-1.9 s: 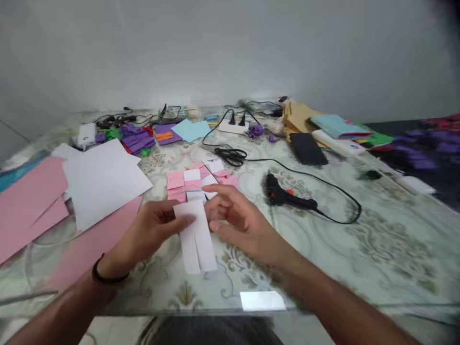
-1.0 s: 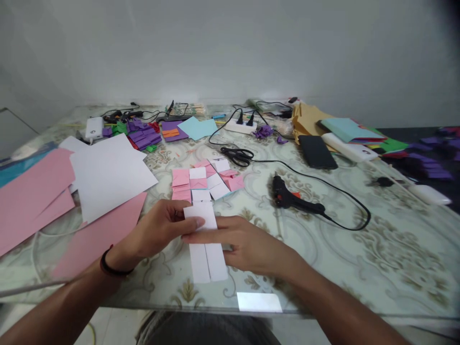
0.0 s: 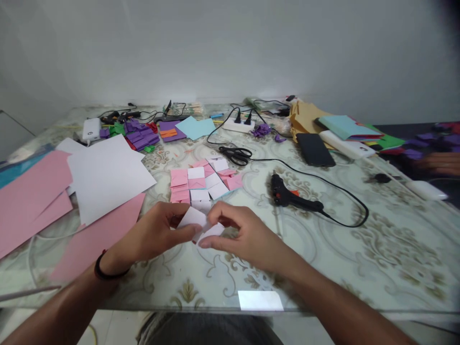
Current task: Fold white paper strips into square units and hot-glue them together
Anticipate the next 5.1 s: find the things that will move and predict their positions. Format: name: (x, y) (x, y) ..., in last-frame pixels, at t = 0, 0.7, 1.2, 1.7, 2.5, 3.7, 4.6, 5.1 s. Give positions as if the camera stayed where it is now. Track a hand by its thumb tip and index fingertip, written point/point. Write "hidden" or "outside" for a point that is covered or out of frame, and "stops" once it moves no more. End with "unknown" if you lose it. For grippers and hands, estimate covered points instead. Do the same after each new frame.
left hand: (201, 226)/(192, 236) (201, 219)/(199, 225) (206, 221)/(201, 232) (204, 218)/(202, 228) (204, 222)/(179, 233) (200, 216)/(209, 222) (202, 215)/(196, 234) (201, 216)/(186, 234)
right hand: (197, 246)/(210, 231) (204, 218)/(210, 226) (202, 225)/(216, 232) (206, 215)/(214, 222) (204, 217)/(210, 226) (219, 218)/(208, 206) (218, 213)/(214, 218) (215, 210)/(221, 225)

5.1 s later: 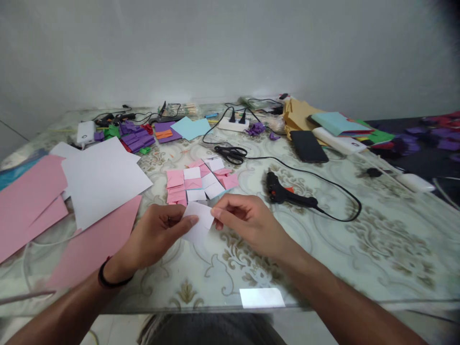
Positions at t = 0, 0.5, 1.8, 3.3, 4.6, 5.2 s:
folded white paper strip: (198, 221) (196, 220) (196, 232) (201, 221) (203, 223) (202, 209)
left hand: (196, 216)/(182, 235) (194, 211)/(188, 232) (197, 218)/(194, 231) (195, 214)/(197, 222) (196, 215)/(193, 229) (196, 215)/(201, 222)
right hand: (209, 210)/(216, 224) (202, 215)/(208, 220) (202, 221)/(207, 228) (205, 213)/(204, 213) (208, 214)/(209, 220) (214, 205)/(212, 204)

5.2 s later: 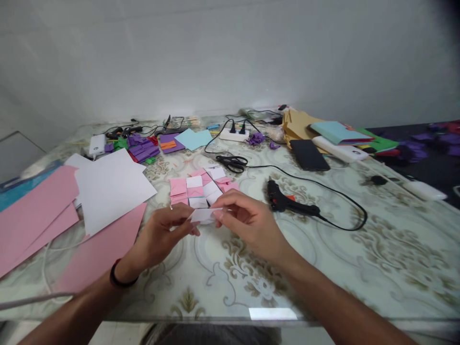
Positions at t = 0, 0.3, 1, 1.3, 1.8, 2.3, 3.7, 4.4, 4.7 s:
folded white paper strip: (203, 216) (199, 219) (194, 224) (196, 231) (196, 232) (201, 234) (200, 279) (206, 236) (197, 219)
left hand: (198, 221)/(203, 228) (188, 217)/(198, 208) (201, 226)/(198, 225) (199, 228)/(195, 237) (198, 221)/(197, 232) (203, 228)/(195, 243) (198, 257)/(193, 264) (205, 244)/(192, 263) (197, 223)/(192, 245)
right hand: (215, 212)/(212, 212) (214, 225)/(206, 226) (207, 218)/(211, 228) (204, 225)/(208, 233) (205, 223)/(215, 234) (204, 226)/(207, 231) (209, 260)/(220, 269) (211, 224)/(222, 232) (208, 226)/(214, 226)

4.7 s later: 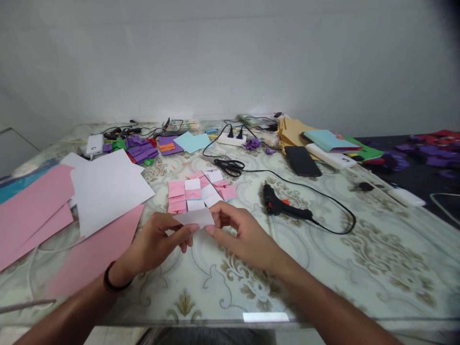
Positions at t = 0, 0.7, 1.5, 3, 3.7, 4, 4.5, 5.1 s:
folded white paper strip: (195, 220) (199, 242) (183, 271) (187, 236) (196, 220) (201, 211) stops
left hand: (195, 225)/(190, 246) (196, 233)/(192, 248) (192, 240)/(177, 261) (190, 225)/(189, 238) (189, 223)/(190, 196) (196, 243)/(197, 223) (193, 237)/(200, 233) (193, 229)/(192, 231)
right hand: (206, 228)/(211, 227) (204, 234)/(213, 244) (220, 266)/(230, 269) (209, 236)/(196, 244) (203, 238)/(196, 233) (206, 232)/(202, 224) (208, 241)/(206, 230) (206, 224)/(210, 227)

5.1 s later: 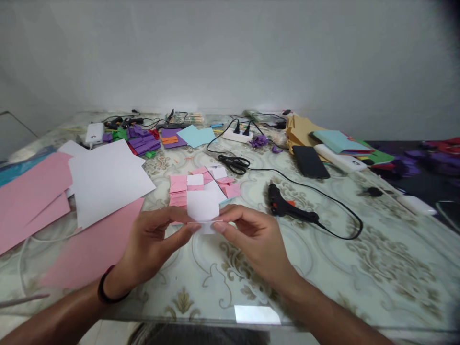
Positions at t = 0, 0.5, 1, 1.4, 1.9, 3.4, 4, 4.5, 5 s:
folded white paper strip: (203, 211) (203, 216) (202, 216) (201, 214) (201, 218) (202, 239) (201, 239) (199, 236) (204, 218)
left hand: (197, 227)/(196, 229) (198, 226)/(189, 232) (197, 222)/(184, 231) (198, 217)/(185, 205) (201, 222)/(190, 227) (208, 238)/(205, 257) (202, 225)/(199, 239) (202, 225)/(203, 231) (198, 221)/(197, 221)
right hand: (212, 223)/(216, 226) (210, 222)/(219, 230) (208, 222)/(221, 230) (209, 217)/(219, 225) (210, 218)/(221, 205) (210, 225)/(214, 237) (203, 235)/(211, 247) (201, 237)/(214, 248) (212, 221)/(215, 225)

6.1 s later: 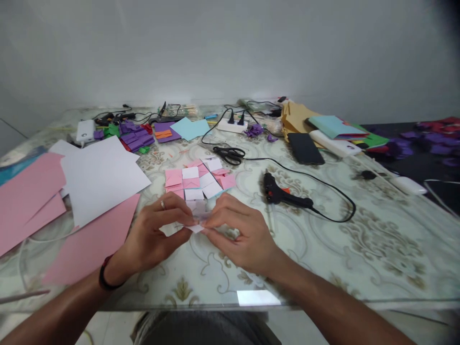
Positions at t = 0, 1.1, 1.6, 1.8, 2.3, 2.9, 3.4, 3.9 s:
folded white paper strip: (195, 227) (192, 220) (191, 226) (193, 232) (194, 215) (198, 213) (193, 221) (197, 225)
left hand: (192, 225)/(197, 228) (194, 222)/(195, 222) (192, 217)/(194, 209) (195, 225)/(198, 209) (185, 216)/(192, 220) (195, 222)/(192, 228) (197, 223)/(193, 213) (198, 224)/(192, 227)
right hand: (203, 225)/(205, 233) (203, 219)/(207, 224) (196, 249)/(192, 239) (194, 261)/(192, 251) (199, 220)/(203, 220) (203, 214)/(210, 211) (199, 217)/(205, 206) (195, 217)/(203, 220)

